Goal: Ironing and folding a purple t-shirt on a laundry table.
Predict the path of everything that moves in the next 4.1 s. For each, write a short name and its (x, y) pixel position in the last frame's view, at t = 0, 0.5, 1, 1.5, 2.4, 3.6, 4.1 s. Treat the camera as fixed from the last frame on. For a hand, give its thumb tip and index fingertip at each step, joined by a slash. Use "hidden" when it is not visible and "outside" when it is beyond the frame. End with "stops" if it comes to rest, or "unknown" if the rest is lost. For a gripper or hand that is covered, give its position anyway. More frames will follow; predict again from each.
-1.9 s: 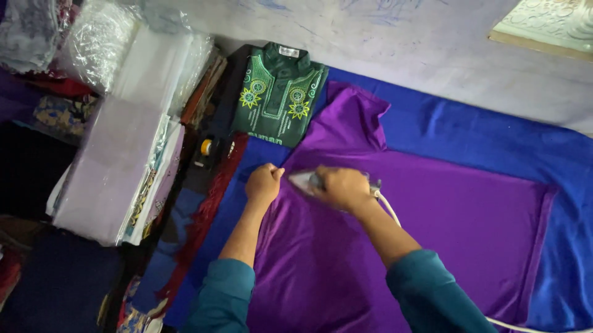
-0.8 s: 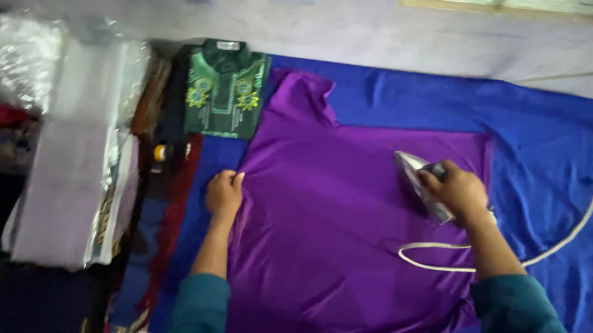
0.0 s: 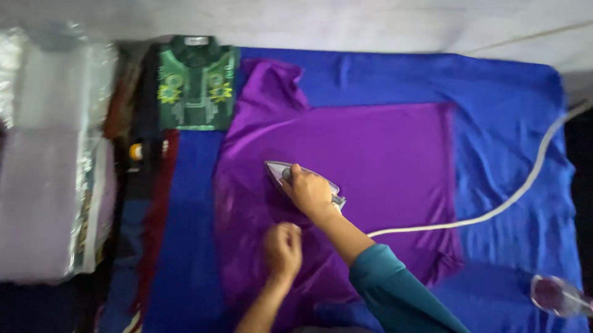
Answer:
corded clothes iron: (304, 186) (408, 193) (432, 209) (434, 238) (390, 244) (296, 206) (255, 205)
left hand: (296, 229)/(293, 228) (429, 298)/(423, 276) (454, 317)/(463, 318) outside (247, 252)/(226, 253) (225, 216)/(219, 221) (232, 221)/(218, 221)
right hand: (281, 181)/(297, 174) (403, 176)/(419, 177) (423, 195)/(439, 194) (425, 234)/(437, 228) (379, 239)/(389, 228) (288, 188)/(306, 186) (242, 186)/(261, 180)

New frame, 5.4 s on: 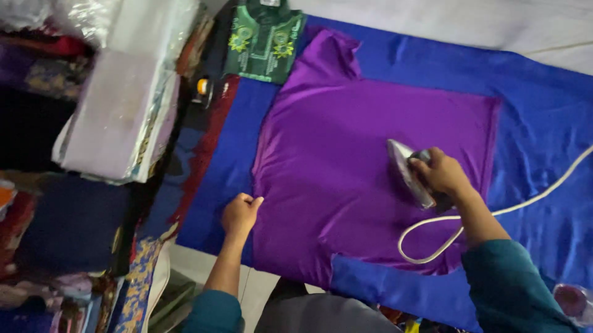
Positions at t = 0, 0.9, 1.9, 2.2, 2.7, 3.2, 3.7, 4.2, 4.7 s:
purple t-shirt: (366, 168) (377, 162) (377, 162) (377, 162) (377, 162) (377, 162) (377, 162) (377, 162) (363, 158)
corded clothes iron: (417, 174) (308, 198) (418, 225) (460, 230) (467, 221) (439, 227) (448, 252) (425, 235) (376, 226)
left hand: (262, 199)/(251, 202) (366, 264)/(359, 247) (437, 329)/(434, 331) outside (379, 262)/(382, 238) (370, 275)/(373, 250) (337, 253)/(344, 244) (314, 247)/(312, 236) (260, 228)/(242, 227)
right hand: (414, 159)/(429, 157) (290, 197)/(301, 185) (412, 219)/(426, 222) (461, 218)/(476, 226) (463, 209)/(478, 213) (435, 237)/(440, 227) (443, 267)/(445, 251) (417, 235)/(425, 227) (370, 230)/(377, 220)

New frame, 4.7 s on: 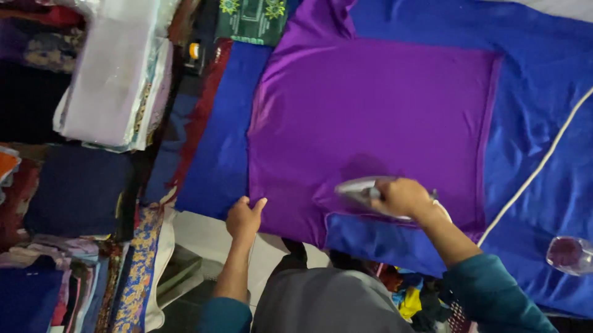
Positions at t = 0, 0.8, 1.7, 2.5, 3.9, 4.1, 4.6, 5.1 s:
purple t-shirt: (366, 130) (355, 130) (351, 133) (351, 133) (351, 133) (351, 133) (346, 134) (345, 136)
corded clothes iron: (378, 196) (301, 170) (375, 186) (335, 172) (345, 185) (297, 177) (274, 215) (273, 226)
left hand: (264, 201)/(247, 201) (253, 207)/(243, 209) (253, 185)/(249, 172) (285, 190)/(272, 169) (265, 207)/(241, 190) (261, 222)/(220, 218) (258, 244)/(259, 242) (256, 260)/(256, 264)
right hand: (372, 200)/(379, 191) (287, 166)/(300, 161) (366, 172)/(382, 175) (322, 167)/(338, 163) (331, 185)/(344, 175) (279, 178)/(295, 169) (263, 229)/(275, 215) (271, 245)/(270, 232)

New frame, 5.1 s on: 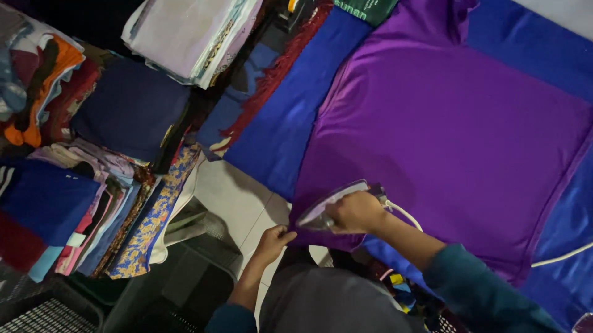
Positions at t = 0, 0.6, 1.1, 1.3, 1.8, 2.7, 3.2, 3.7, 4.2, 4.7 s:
purple t-shirt: (428, 141) (433, 145) (445, 144) (445, 144) (445, 144) (445, 144) (433, 158) (427, 148) stops
corded clothes iron: (338, 208) (340, 197) (365, 163) (375, 166) (514, 211) (403, 127) (391, 133) (491, 168) (419, 117) (485, 121)
left hand: (294, 234)/(292, 238) (294, 234)/(291, 236) (296, 212)/(284, 212) (338, 177)/(331, 162) (353, 174)/(344, 152) (339, 153)/(331, 139) (346, 85)/(335, 83) (374, 85)/(379, 77) (384, 78)/(388, 58) (387, 77)/(389, 52)
right hand: (332, 226)/(333, 212) (333, 210)/(338, 198) (355, 151)/(372, 151) (368, 151)/(384, 155) (529, 191)/(541, 206) (395, 107)/(410, 111) (380, 119)/(396, 126) (499, 147)/(514, 165) (412, 98)/(426, 107) (497, 99)/(507, 115)

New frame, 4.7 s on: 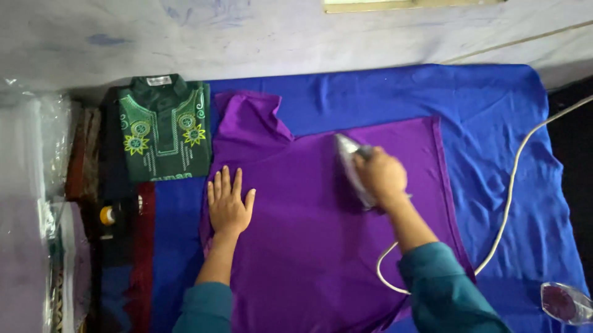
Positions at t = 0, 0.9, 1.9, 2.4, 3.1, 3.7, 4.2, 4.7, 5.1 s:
purple t-shirt: (329, 227) (329, 227) (329, 227) (329, 227) (329, 227) (336, 208) (340, 206) (336, 199) (339, 208)
corded clothes iron: (361, 169) (432, 212) (511, 307) (553, 278) (571, 204) (567, 214) stops
left hand: (253, 190)/(239, 168) (334, 263)/(313, 239) outside (398, 308)/(396, 305) (397, 309)/(389, 285) (398, 313)/(389, 290) (264, 324)/(228, 325) (254, 316)/(233, 319) (264, 317)/(232, 311)
right hand: (355, 155)/(373, 158) (412, 186)/(427, 190) (447, 292)/(458, 278) (504, 243)/(514, 248) (535, 206)/(553, 200) (486, 299)/(494, 303) (480, 278)/(488, 278) (482, 273)/(489, 271) (475, 272)/(489, 265)

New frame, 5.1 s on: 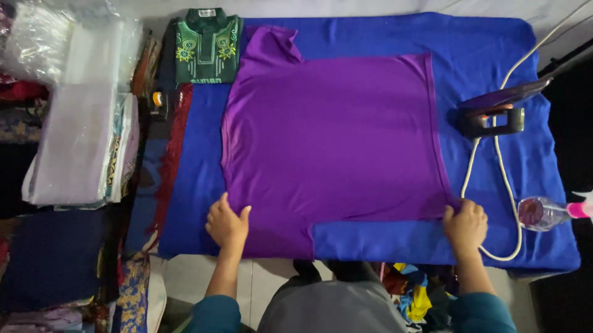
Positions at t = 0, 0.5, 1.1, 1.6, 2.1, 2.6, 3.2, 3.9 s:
purple t-shirt: (329, 141) (324, 139) (319, 141) (326, 140) (330, 118) (326, 121) (336, 113) (338, 113)
left hand: (249, 207)/(225, 195) (249, 241)/(221, 240) (254, 251)/(245, 247) (231, 210)/(237, 208) (236, 151)/(248, 153) (212, 139)/(230, 133) (266, 160)/(262, 148) (286, 144)/(286, 141)
right hand: (445, 207)/(460, 202) (436, 213)/(454, 211) (439, 207)/(451, 208) (447, 192)/(444, 200) (444, 161)/(443, 168) (445, 159)/(441, 162) (443, 167)/(452, 166) (443, 150)/(448, 152)

